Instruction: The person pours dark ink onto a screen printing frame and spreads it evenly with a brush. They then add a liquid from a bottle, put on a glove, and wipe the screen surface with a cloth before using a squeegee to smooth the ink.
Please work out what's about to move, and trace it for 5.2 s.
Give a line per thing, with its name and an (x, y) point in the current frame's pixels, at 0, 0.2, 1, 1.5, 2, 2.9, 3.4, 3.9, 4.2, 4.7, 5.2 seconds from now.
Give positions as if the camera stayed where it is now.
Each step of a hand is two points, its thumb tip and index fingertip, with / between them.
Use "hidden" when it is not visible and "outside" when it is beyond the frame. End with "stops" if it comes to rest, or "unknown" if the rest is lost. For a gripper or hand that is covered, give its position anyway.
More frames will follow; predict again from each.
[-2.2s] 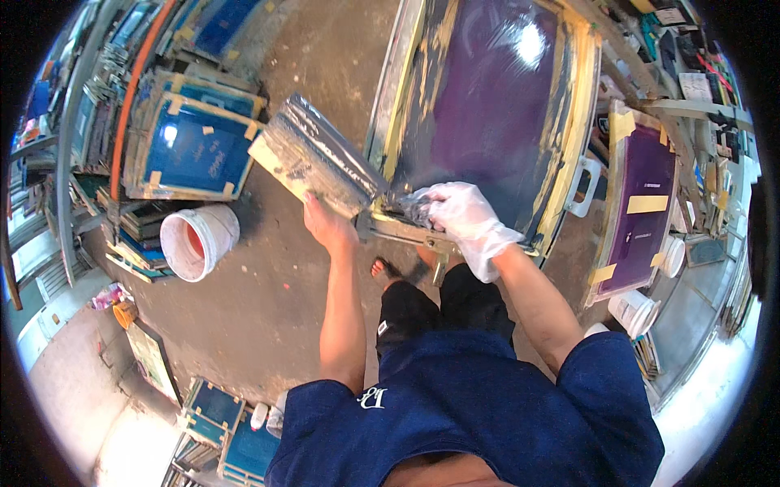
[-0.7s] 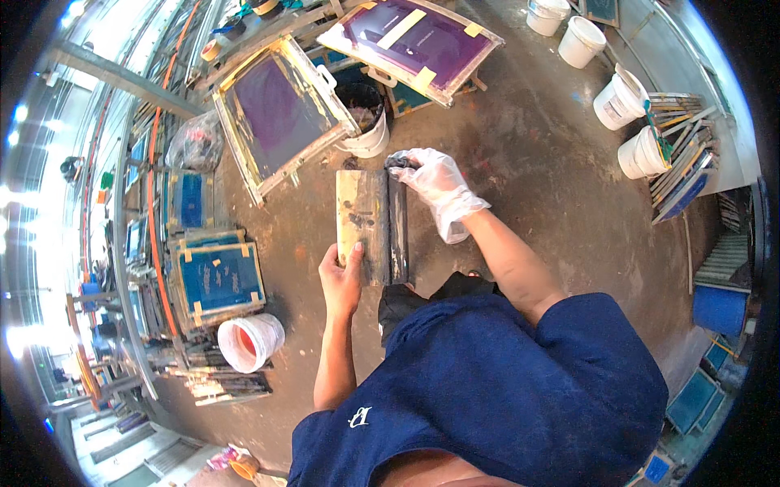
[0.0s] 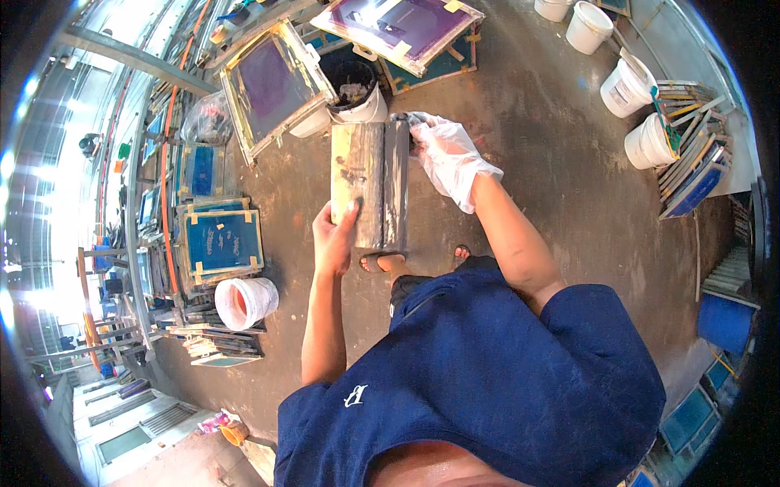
wooden-handled squeegee: (369, 185) (376, 175) (339, 140) (328, 147) (276, 155) (209, 200) (218, 222) (218, 225) (214, 237) (212, 233) (219, 243)
dark ink-soaked rag: (413, 123) (418, 128) (413, 180) (392, 177) (332, 124) hidden hidden hidden hidden hidden hidden
stained grey-white rag: hidden hidden hidden hidden hidden hidden hidden hidden (339, 56) (330, 38) outside
left hand: (353, 202)/(354, 199) (366, 193)/(365, 191) (340, 162)/(338, 169) (345, 177)/(335, 181) (273, 170)/(272, 179) (204, 204)/(208, 211) (220, 231)/(215, 232) (213, 233)/(219, 238) (210, 242)/(218, 249) (207, 238)/(215, 245) (232, 248)/(230, 253)
right hand: (410, 126)/(405, 126) (414, 133)/(407, 131) (423, 181)/(414, 171) (394, 182)/(390, 181) (339, 126)/(335, 115) (358, 75)/(358, 82) (342, 71)/(344, 79) (341, 60)/(343, 62) (340, 53)/(338, 54) (329, 33)/(331, 34) outside

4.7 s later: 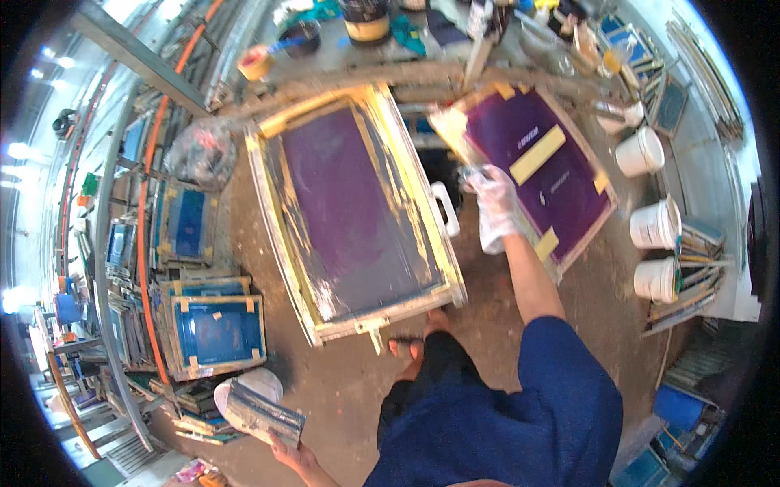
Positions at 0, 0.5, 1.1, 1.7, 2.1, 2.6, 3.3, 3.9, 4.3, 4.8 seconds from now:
wooden-handled squeegee: (263, 414) (258, 403) (282, 431) (273, 366) (290, 308) (295, 249) (316, 231) (323, 236) (313, 239) (328, 236)
stained grey-white rag: (470, 178) outside (360, 4) outside outside (314, 94) (332, 236) (321, 235) (313, 238) (336, 182)
left hand: (267, 432)/(267, 424) (284, 418)/(274, 415) (309, 440)/(306, 435) (289, 393)/(286, 381) (295, 328)/(294, 324) (295, 267)/(293, 264) (291, 241)/(299, 254) (299, 246)/(305, 257) (292, 249)/(296, 258) (298, 241)/(301, 249)
right hand: (473, 171)/(471, 168) outside outside outside outside (323, 93)/(311, 89) (334, 252)/(331, 240) (318, 237)/(321, 230) (319, 233)/(321, 229) (330, 196)/(334, 193)

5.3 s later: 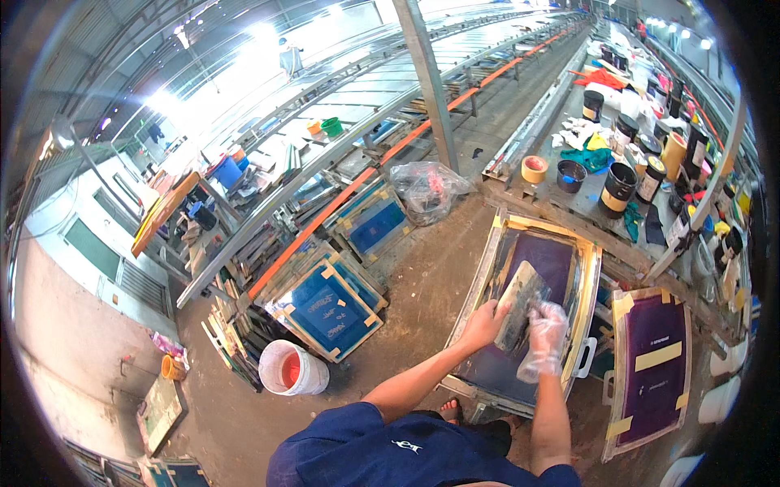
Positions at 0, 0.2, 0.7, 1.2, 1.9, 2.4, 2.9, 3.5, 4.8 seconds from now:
wooden-handled squeegee: (518, 304) (510, 297) (504, 310) (502, 314) (501, 315) (501, 313) (498, 311) (521, 316) (517, 296)
stained grey-white rag: (536, 310) (517, 318) (511, 332) (508, 339) (508, 337) (507, 337) (513, 327) (545, 289) (531, 301)
left hand: (509, 303)/(499, 310) (500, 300)/(492, 305) (495, 310)/(487, 319) (495, 315)/(487, 326) (493, 312)/(485, 325) (493, 312)/(484, 326) (491, 312)/(482, 326) (512, 313)/(503, 326) (510, 293)/(499, 305)
right hand: (536, 313)/(537, 305) (516, 326)/(520, 316) (511, 340)/(513, 333) (507, 346)/(509, 337) (507, 346)/(510, 338) (507, 345)/(508, 338) (516, 331)/(517, 325) (543, 299)/(545, 295) (535, 301)/(539, 298)

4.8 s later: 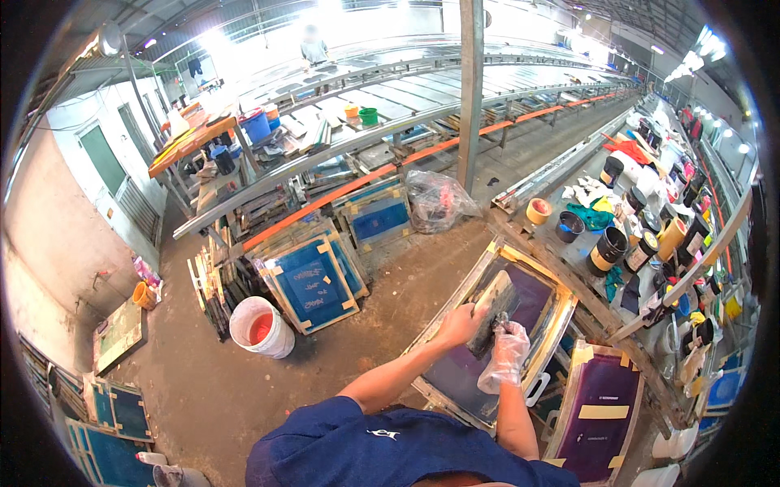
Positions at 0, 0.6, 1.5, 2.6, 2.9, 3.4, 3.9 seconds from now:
wooden-handled squeegee: (491, 313) (492, 315) (490, 310) (497, 322) (497, 331) (501, 314) (499, 319)
stained grey-white rag: (502, 323) (510, 322) (508, 318) (528, 312) (534, 310) (530, 318) (535, 303)
left hand: (486, 308)/(473, 317) (490, 312)/(478, 319) (487, 308)/(475, 316) (489, 318)/(478, 324) stops
right hand: (506, 324)/(510, 322) (514, 324)/(515, 324) (514, 320)/(514, 320) (529, 316)/(528, 310) (535, 313)/(536, 313) (530, 323)/(532, 318) (532, 311)/(535, 306)

